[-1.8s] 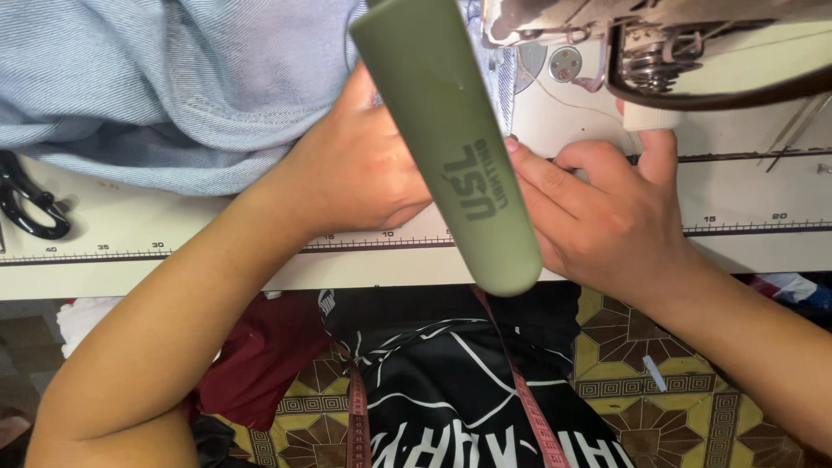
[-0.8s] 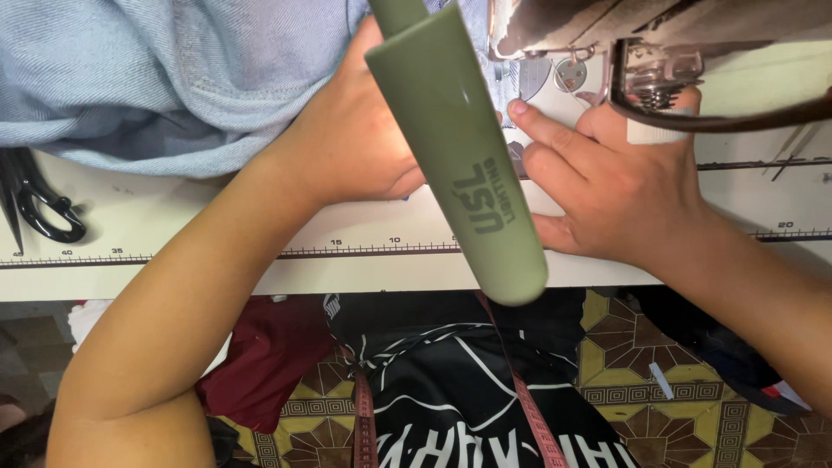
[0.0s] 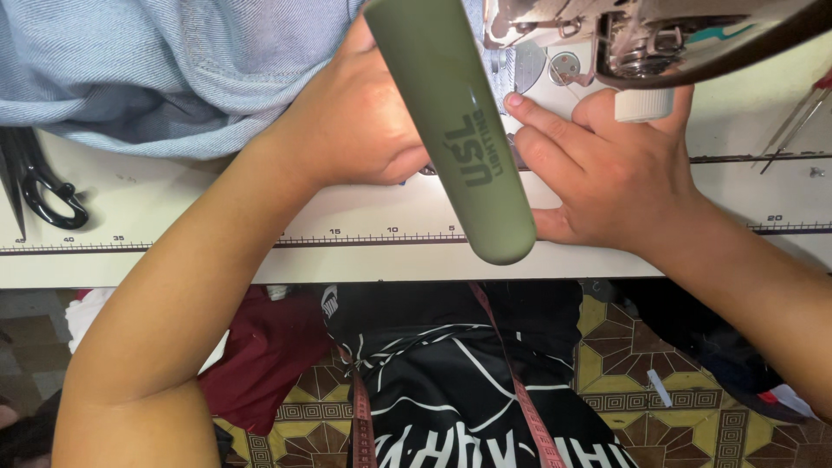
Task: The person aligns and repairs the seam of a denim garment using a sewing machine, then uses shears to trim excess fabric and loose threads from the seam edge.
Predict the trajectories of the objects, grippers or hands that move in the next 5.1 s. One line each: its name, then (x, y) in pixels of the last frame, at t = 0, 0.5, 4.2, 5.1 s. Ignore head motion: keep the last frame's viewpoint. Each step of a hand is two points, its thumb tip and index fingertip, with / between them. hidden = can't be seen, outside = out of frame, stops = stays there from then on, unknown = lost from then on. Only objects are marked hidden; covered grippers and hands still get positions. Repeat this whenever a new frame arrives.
light blue denim jeans: (195, 65) (189, 52) (136, 8) (119, 97)
left hand: (450, 109)/(441, 102) (456, 100)/(451, 90) (445, 63)/(469, 65) (355, 234)/(352, 232)
right hand: (494, 187)/(535, 146) (498, 169)/(535, 116) (790, 400)/(820, 385) (404, 226)/(400, 183)

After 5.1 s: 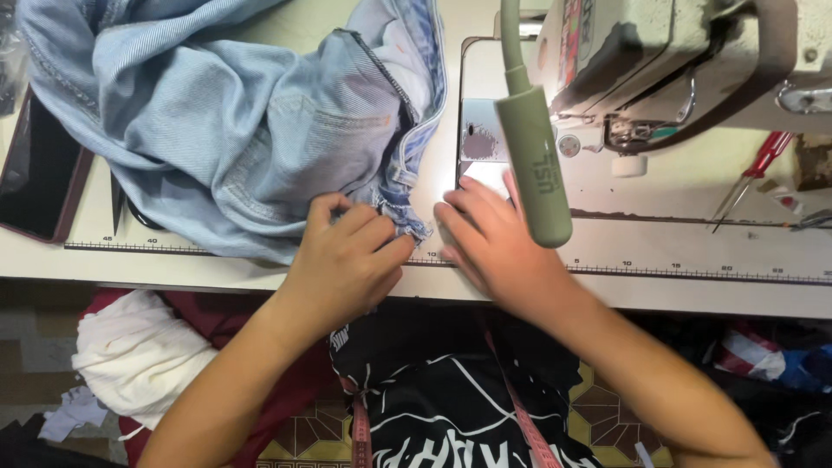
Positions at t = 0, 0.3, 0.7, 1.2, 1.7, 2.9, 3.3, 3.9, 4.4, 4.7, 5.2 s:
light blue denim jeans: (254, 130) (245, 131) (249, 138) (253, 136) (256, 159) (278, 245) (274, 259) (280, 225) (260, 229) (265, 216) (267, 223)
left hand: (403, 253)/(402, 250) (409, 248)/(402, 254) (398, 258)/(391, 266) (404, 266)/(396, 274) (341, 256)/(351, 262) (362, 368)/(362, 387) (347, 380)/(354, 395) (336, 362)/(337, 374) (325, 364)/(323, 386) (343, 360)/(335, 367) (387, 360)/(383, 376)
right hand: (443, 251)/(445, 215) (435, 247)/(474, 245) (453, 222)/(485, 239) (455, 233)/(471, 256) (487, 202)/(512, 208) (421, 387)/(445, 343) (418, 333)/(441, 320) (393, 323)/(383, 318) (435, 311)/(439, 310) (445, 292)/(447, 286) (457, 287)/(458, 293)

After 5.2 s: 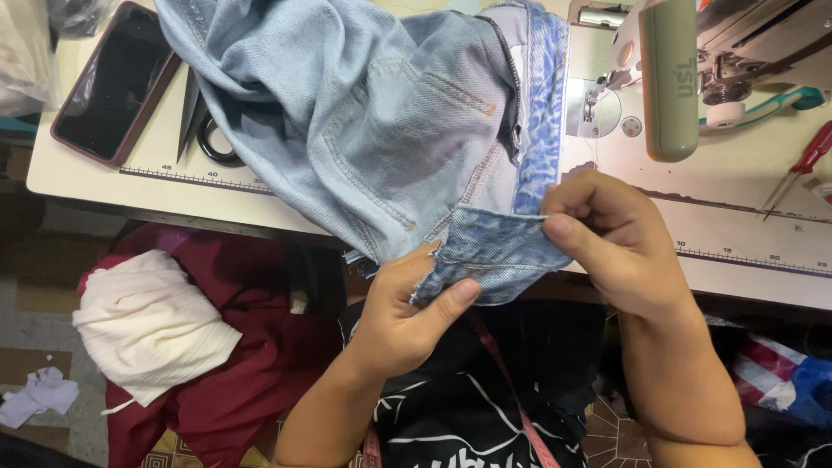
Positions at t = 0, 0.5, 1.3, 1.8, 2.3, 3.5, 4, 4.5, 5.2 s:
light blue denim jeans: (377, 130) (376, 126) (373, 120) (375, 116) (374, 113) (386, 108) (378, 106) (379, 103) (381, 110)
left hand: (486, 274)/(475, 295) (497, 292)/(479, 259) (482, 247)/(483, 245) (498, 263)/(486, 227) (523, 292)/(511, 200) (523, 272)/(507, 258) (521, 257)/(530, 250) (525, 251)/(522, 240) (498, 246)/(488, 239)
right hand: (552, 216)/(548, 227) (525, 257)/(515, 248) (515, 231)/(523, 225) (516, 217)/(509, 213) (507, 242)/(500, 235) (551, 261)/(544, 264) (592, 289)/(581, 299) (617, 255)/(586, 236) (619, 267)/(656, 308)

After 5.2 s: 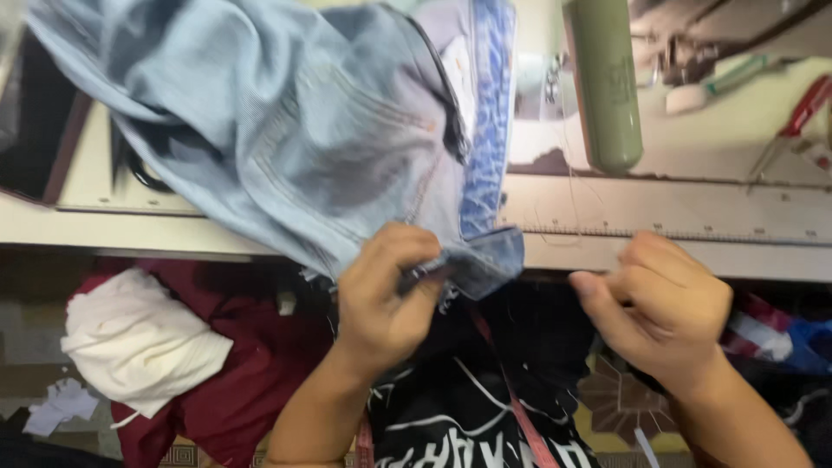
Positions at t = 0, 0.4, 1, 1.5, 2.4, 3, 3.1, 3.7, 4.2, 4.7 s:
light blue denim jeans: (299, 130) (290, 127) (289, 126) (287, 125) (293, 131) (289, 137) (290, 136) (293, 144) (290, 147) (297, 141)
left hand: (448, 261)/(435, 258) (453, 268)/(462, 261) (467, 273)/(477, 262) (462, 267)/(460, 257) (411, 263)/(402, 259) (443, 287)/(433, 274) (447, 291)/(439, 278) (415, 313)/(418, 298) (401, 299)/(401, 287) (423, 293)/(420, 284)
right hand: (580, 272)/(621, 312) (503, 290)/(507, 268) (494, 271)/(504, 274) (575, 269)/(569, 272) (674, 220)/(703, 275) (479, 290)/(484, 282) (484, 291)/(491, 287) (460, 330)/(474, 310) (523, 324)/(522, 314) (478, 301)/(484, 300)

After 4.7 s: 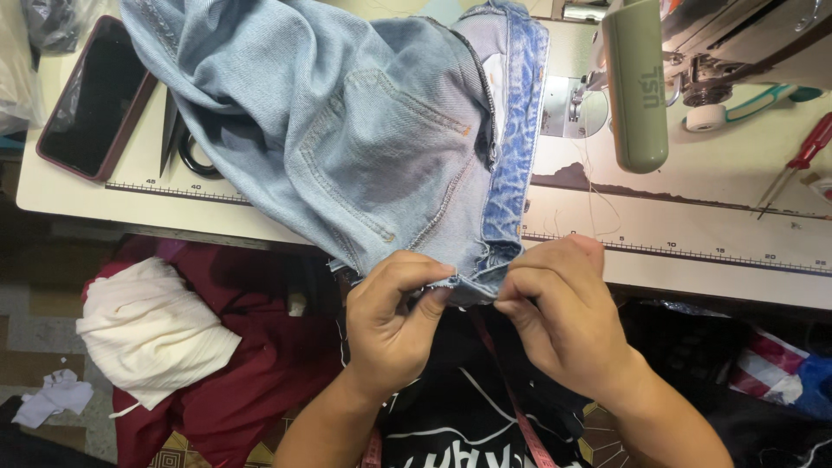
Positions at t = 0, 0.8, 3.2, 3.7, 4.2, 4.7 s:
light blue denim jeans: (351, 130) (346, 133) (385, 191) (385, 191) (385, 191) (377, 179)
black tailor's shears: (175, 135) (175, 135) outside outside (238, 441) (370, 366)
left hand: (449, 283)/(448, 274) (432, 286)/(444, 271) outside (237, 421)/(232, 386) outside/(279, 371) (381, 407)/(358, 380)
right hand: (502, 295)/(507, 296) (489, 291)/(491, 276) outside/(398, 426) outside (494, 346)/(493, 336) (473, 266)/(472, 258)

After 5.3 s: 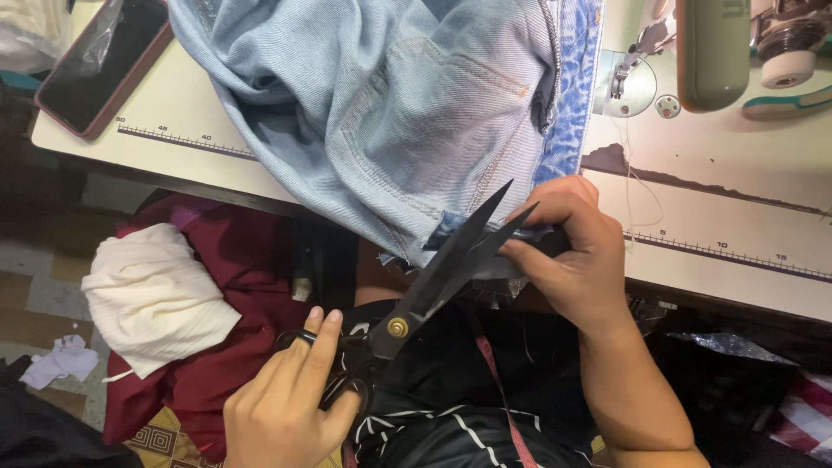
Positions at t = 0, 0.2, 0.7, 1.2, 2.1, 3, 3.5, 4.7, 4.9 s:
light blue denim jeans: (390, 117) (391, 116) (393, 113) (394, 110) (402, 103) (394, 99) (401, 92) stops
black tailor's shears: (403, 322) (407, 322) (408, 317) (409, 319) (192, 134) (229, 96) stops
left hand: (329, 374)/(332, 314) (338, 373)/(339, 314) (339, 366)/(345, 312) (356, 389)/(363, 322) (205, 215)/(176, 214) (513, 256)/(510, 242) (531, 267)/(536, 243) (534, 279)/(538, 252) (531, 289)/(530, 266)
right hand: (499, 237)/(528, 229) (508, 236)/(518, 224) (507, 238)/(531, 236) (496, 239)/(527, 235) (521, 284)/(519, 253) (529, 249)/(557, 252) (558, 245)/(548, 253) (574, 257)/(571, 261) (597, 311)/(558, 268)

